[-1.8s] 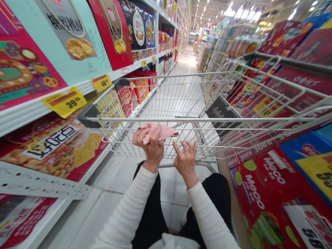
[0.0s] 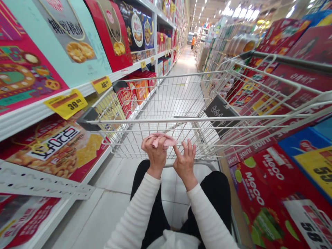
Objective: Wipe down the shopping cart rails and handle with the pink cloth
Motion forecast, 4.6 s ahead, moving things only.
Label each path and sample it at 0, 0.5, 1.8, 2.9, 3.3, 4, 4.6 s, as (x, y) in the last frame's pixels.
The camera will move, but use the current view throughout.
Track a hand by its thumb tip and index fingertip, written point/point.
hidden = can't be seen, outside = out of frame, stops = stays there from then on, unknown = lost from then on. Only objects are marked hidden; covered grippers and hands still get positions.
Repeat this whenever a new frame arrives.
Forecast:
pink cloth: (160, 141) (161, 149) (158, 158) (152, 157) (147, 138) (126, 119) (140, 124)
left hand: (162, 142)/(164, 138) (163, 150)/(165, 147) (159, 158)/(160, 154) (151, 158)/(153, 154) (150, 142)/(149, 135) (128, 122)/(128, 112) (141, 127)/(143, 119)
right hand: (180, 157)/(172, 144) (180, 157)/(172, 146) (174, 166)/(169, 153) (173, 166)/(167, 156) (174, 145)/(170, 128) (175, 136)/(167, 116) (177, 136)/(169, 119)

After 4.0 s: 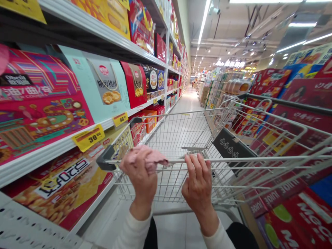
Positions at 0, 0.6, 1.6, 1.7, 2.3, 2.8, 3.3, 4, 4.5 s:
pink cloth: (147, 158) (160, 163) (158, 173) (140, 173) (142, 172) (149, 177) (152, 183) (152, 180) (152, 179)
left hand: (148, 161)/(150, 151) (160, 167)/(163, 158) (155, 178)/(159, 170) (141, 177)/(144, 169) (143, 179)/(144, 167) (148, 183)/(153, 171) (154, 185)/(156, 177) stops
right hand: (193, 176)/(186, 155) (195, 177)/(187, 158) (182, 179)/(176, 159) (183, 178)/(175, 160) (184, 181)/(179, 159) (185, 183)/(179, 160) (186, 184)/(179, 161) (181, 189)/(178, 168) (171, 201)/(168, 183)

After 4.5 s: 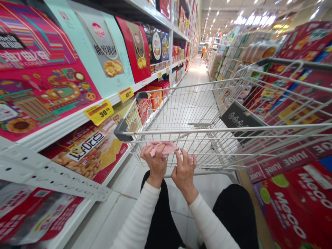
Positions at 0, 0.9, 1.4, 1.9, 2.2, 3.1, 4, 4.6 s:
pink cloth: (162, 148) (163, 159) (165, 161) (158, 168) (168, 166) (149, 161) (137, 156) (144, 149)
left hand: (165, 153)/(164, 146) (164, 160)/(165, 155) (163, 164)/(166, 158) (158, 172)/(158, 165) (173, 167)/(170, 162) (154, 168)/(147, 158) (144, 159)/(140, 154) (150, 155)/(144, 148)

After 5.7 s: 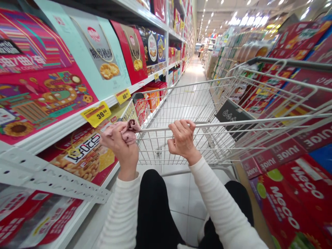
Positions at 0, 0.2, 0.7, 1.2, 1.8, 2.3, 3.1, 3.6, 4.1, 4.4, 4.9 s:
pink cloth: (127, 131) (130, 129) (144, 132) (152, 134) (139, 147) (148, 148) (157, 149) (160, 151) (147, 156) (139, 155) (155, 158)
metal wire shopping cart: (207, 119) (210, 116) (204, 110) (205, 111) (203, 111) (199, 112) stops
left hand: (130, 133)/(127, 127) (131, 131)/(128, 123) (145, 134)/(147, 126) (156, 137)/(159, 126) (144, 150)/(142, 144) (152, 152)/(151, 147) (158, 153)/(158, 148) (160, 154)/(163, 150) (151, 157)/(149, 154) (145, 158)/(144, 155) (157, 163)/(156, 159)
right hand: (174, 138)/(170, 134) (176, 136)/(173, 132) (182, 125)/(183, 125) (185, 123)/(186, 124) (185, 125)/(185, 124) (185, 128)/(186, 124) (170, 156)/(166, 152) (170, 158)/(165, 151) stops

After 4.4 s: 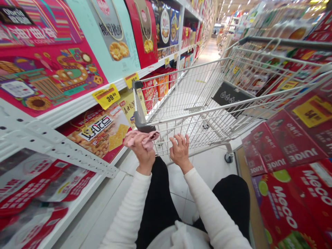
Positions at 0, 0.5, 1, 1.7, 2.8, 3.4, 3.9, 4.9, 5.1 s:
pink cloth: (143, 139) (159, 144) (155, 149) (150, 154) (157, 152) (142, 144) (148, 139) (136, 123) (134, 120)
metal wire shopping cart: (205, 100) (205, 100) (205, 100) (205, 100) (205, 100) (205, 100) (209, 101) (212, 94) (211, 94)
left hand: (148, 142)/(147, 139) (159, 148)/(159, 145) (157, 150)/(157, 148) (152, 159)/(152, 154) (162, 156)/(161, 151) (148, 146)/(145, 143) (151, 142)/(147, 139) (139, 124)/(144, 121) (136, 122)/(141, 118)
right hand: (173, 147)/(169, 139) (174, 148)/(169, 139) (174, 147)/(169, 139) (175, 148)/(169, 140) (176, 154)/(168, 140) (174, 151)/(168, 140) (174, 152)/(168, 140) (156, 121)/(162, 124) (157, 123)/(166, 126)

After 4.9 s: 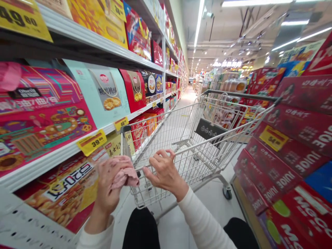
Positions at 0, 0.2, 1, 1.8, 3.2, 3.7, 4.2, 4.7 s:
pink cloth: (123, 174) (121, 170) (142, 170) (166, 169) (178, 162) (174, 158) (187, 175) (200, 170)
metal wire shopping cart: (189, 140) (188, 140) (183, 139) (182, 137) (185, 138) (184, 137) (182, 137) (182, 136)
left hand: (126, 174)/(131, 169) (123, 172)/(129, 166) (139, 172)/(142, 168) (167, 177)/(172, 163) (183, 163)/(181, 159) (178, 161)/(177, 155) (189, 178)/(196, 179) (203, 175)/(210, 177)
right hand: (144, 168)/(151, 169) (145, 169)/(154, 170) (175, 160)/(179, 168) (186, 162)/(185, 171) (210, 157)/(206, 170) (217, 156)/(212, 168) stops

